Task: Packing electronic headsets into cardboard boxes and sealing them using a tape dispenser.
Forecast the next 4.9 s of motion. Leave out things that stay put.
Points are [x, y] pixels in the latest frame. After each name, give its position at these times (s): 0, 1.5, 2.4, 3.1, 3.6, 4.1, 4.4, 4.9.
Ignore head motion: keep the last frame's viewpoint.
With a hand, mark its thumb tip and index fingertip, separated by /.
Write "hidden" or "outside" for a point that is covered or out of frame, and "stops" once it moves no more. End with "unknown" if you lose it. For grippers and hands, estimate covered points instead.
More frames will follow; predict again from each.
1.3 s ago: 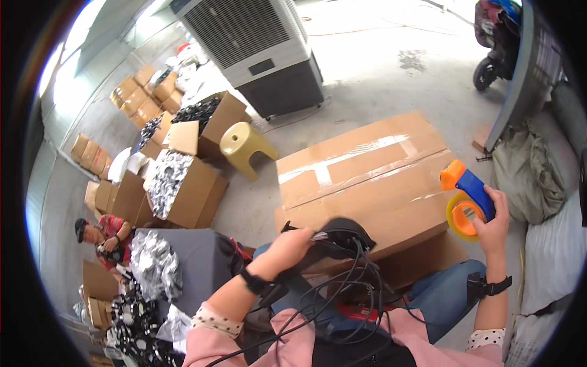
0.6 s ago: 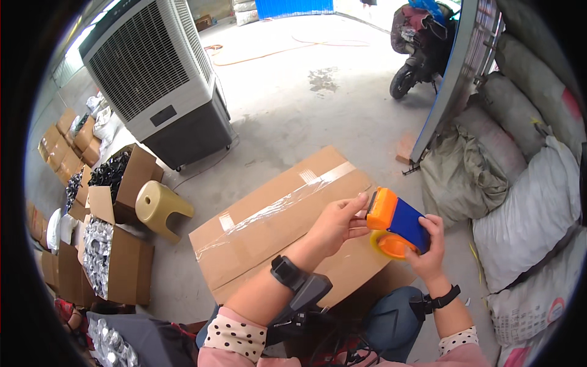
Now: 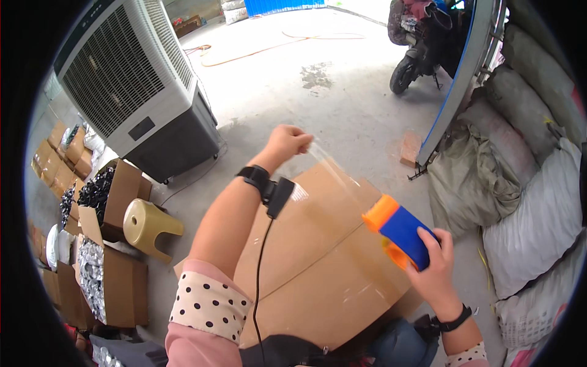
orange and blue tape dispenser: [400, 233] [439, 301] [417, 284] [469, 292] [405, 323] [364, 336] [354, 333] [343, 321]
large taped cardboard box: [307, 257] [332, 261] [327, 251] [299, 263] [299, 263] [299, 263] [299, 263] [321, 263]
left hand: [311, 137]/[307, 146] [333, 161]/[316, 161] [391, 300]/[405, 287] [421, 271]/[421, 275] [358, 282]/[362, 286] [237, 188]/[235, 193] [253, 168]/[251, 172] [267, 200]/[259, 187]
right hand: [414, 260]/[423, 230] [445, 329]/[453, 303] [418, 295]/[420, 290] [469, 310]/[482, 287] [419, 337]/[430, 326] [375, 356]/[379, 339] [364, 360]/[366, 338] [351, 349]/[353, 324]

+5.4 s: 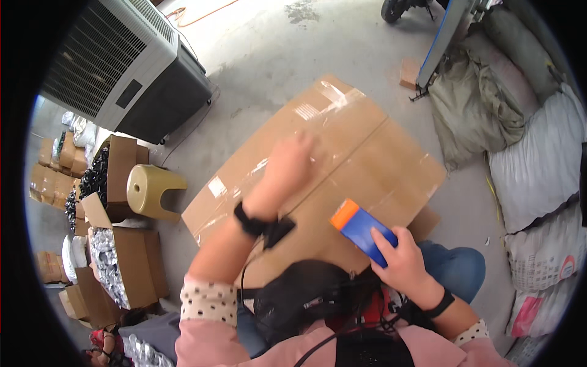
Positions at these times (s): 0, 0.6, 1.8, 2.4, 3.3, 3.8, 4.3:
black zip bag with cables: [307, 294] [295, 288] [243, 253] [232, 284] [146, 318] [205, 242] [262, 230]
left hand: [319, 161]/[308, 147] [288, 309]/[285, 279] [247, 276]/[223, 253] [238, 305]/[210, 287] [153, 345]/[111, 324] [201, 264]/[192, 225] [294, 248]/[299, 233]
right hand: [377, 261]/[375, 230] [374, 241]/[374, 214] [373, 241]/[373, 213] [375, 238]/[376, 211] [376, 236]/[379, 209] [373, 239]/[374, 212] [370, 241]/[369, 213]

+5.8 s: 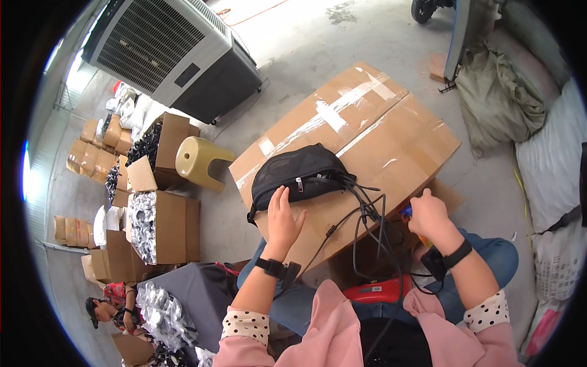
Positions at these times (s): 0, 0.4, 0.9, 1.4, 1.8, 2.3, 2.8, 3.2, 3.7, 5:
orange and blue tape dispenser: [410, 217] [424, 248] [423, 138] [407, 141] [407, 141] [407, 141] [407, 141] [407, 141] [407, 141] [414, 140]
black zip bag with cables: [299, 177] [303, 174] [301, 175] [298, 178] [296, 177] [303, 177] [304, 180] [283, 194] [219, 247] [205, 303]
left hand: [303, 211]/[288, 187] [302, 186]/[293, 179] [304, 186]/[303, 175] [302, 188]/[301, 180] [304, 188]/[302, 178] [315, 192]/[312, 163] [317, 189]/[325, 159] [279, 213]/[275, 177] [229, 258]/[195, 234] [187, 290]/[167, 258]
right hand: [416, 219]/[419, 209] [423, 236]/[427, 228] [433, 138]/[431, 131] [361, 173]/[366, 164] [309, 187]/[313, 181] [353, 186]/[360, 179] [388, 196]/[391, 190] [344, 242]/[344, 194] [245, 260]/[234, 238] [428, 139]/[441, 122]

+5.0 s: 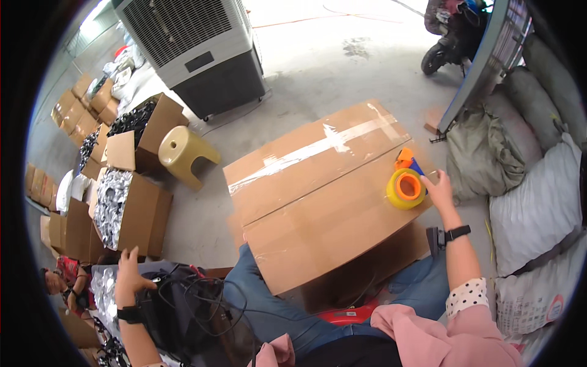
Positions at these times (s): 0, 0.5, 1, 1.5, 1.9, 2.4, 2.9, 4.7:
orange and blue tape dispenser: [406, 181] [385, 200] [348, 193] [337, 181] [317, 186] [323, 196] [382, 274] hidden
black zip bag with cables: [170, 307] [153, 307] stops
large taped cardboard box: [326, 191] [326, 191] [326, 191] [326, 191] [326, 191] [332, 195] [338, 195] [335, 190]
left hand: [154, 290]/[137, 250] [329, 182]/[332, 193] [326, 172]/[330, 180] [292, 117]/[290, 121] [285, 123]/[283, 125] [307, 144]/[298, 140] [309, 139]/[295, 136] [338, 266]/[357, 253]
right hand: [419, 183]/[433, 170] [395, 205]/[404, 188] [365, 213]/[369, 178] [349, 212]/[348, 175] [328, 218]/[327, 185] [330, 228]/[329, 198] [382, 305]/[389, 276] [372, 283]/[373, 277]

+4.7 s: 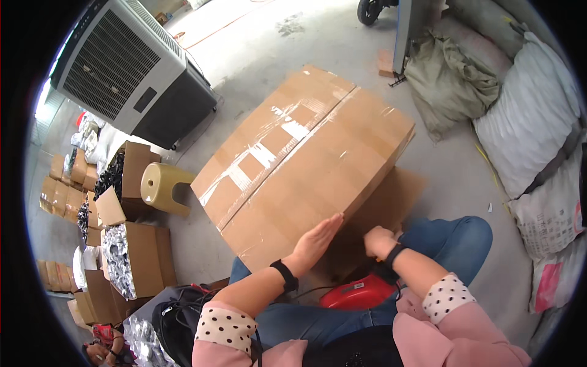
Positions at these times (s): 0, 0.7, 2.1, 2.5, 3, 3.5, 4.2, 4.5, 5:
orange and blue tape dispenser: hidden [420, 220] [248, 229] [242, 232] [245, 236] [285, 268] [332, 306] [340, 308] [331, 300]
large taped cardboard box: [298, 165] [297, 169] [277, 175] [277, 175] [274, 179] [279, 183] [292, 190] [297, 187] [294, 193]
left hand: [324, 239]/[338, 221] [345, 256]/[343, 244] [192, 152]/[193, 155] [220, 169]/[219, 172] [217, 166]/[212, 173] [234, 182]/[229, 174] [278, 231]/[257, 210] [281, 231]/[256, 210] [315, 264]/[308, 237]
right hand: [370, 246]/[370, 240] [428, 233]/[428, 203] [264, 258]/[247, 224] [253, 259]/[242, 228] [258, 264]/[248, 233] [301, 291]/[288, 262] [347, 323]/[341, 299] [355, 324]/[349, 302] [347, 316]/[343, 299]

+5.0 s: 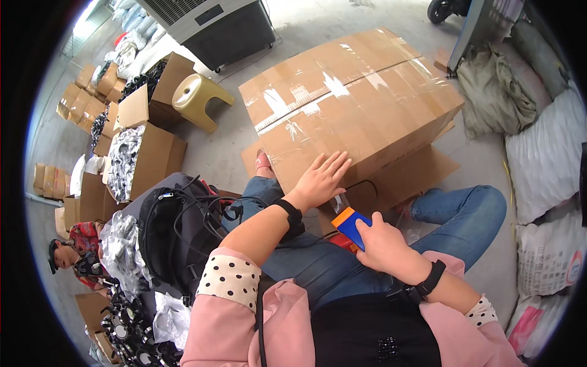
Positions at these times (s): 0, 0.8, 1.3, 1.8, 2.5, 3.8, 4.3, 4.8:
orange and blue tape dispenser: [353, 228] [344, 204] [359, 221] [345, 211] [362, 209] [452, 160] [448, 169] [442, 145]
large taped cardboard box: [349, 115] [352, 107] [353, 115] [353, 111] [349, 111] [349, 93] [355, 91] [355, 83]
left hand: [344, 191]/[349, 159] [322, 200]/[342, 188] [322, 199]/[341, 186] [319, 198]/[339, 185] [312, 199]/[326, 187] [380, 101]/[367, 71] [411, 84]/[397, 56] [376, 76]/[358, 52]
right hand: [364, 251]/[366, 230] [352, 226]/[356, 208] [370, 247]/[370, 216] [354, 229]/[356, 216] [357, 203]/[360, 197] [473, 166]/[455, 153] [468, 176]/[448, 162] [466, 158]/[443, 146]

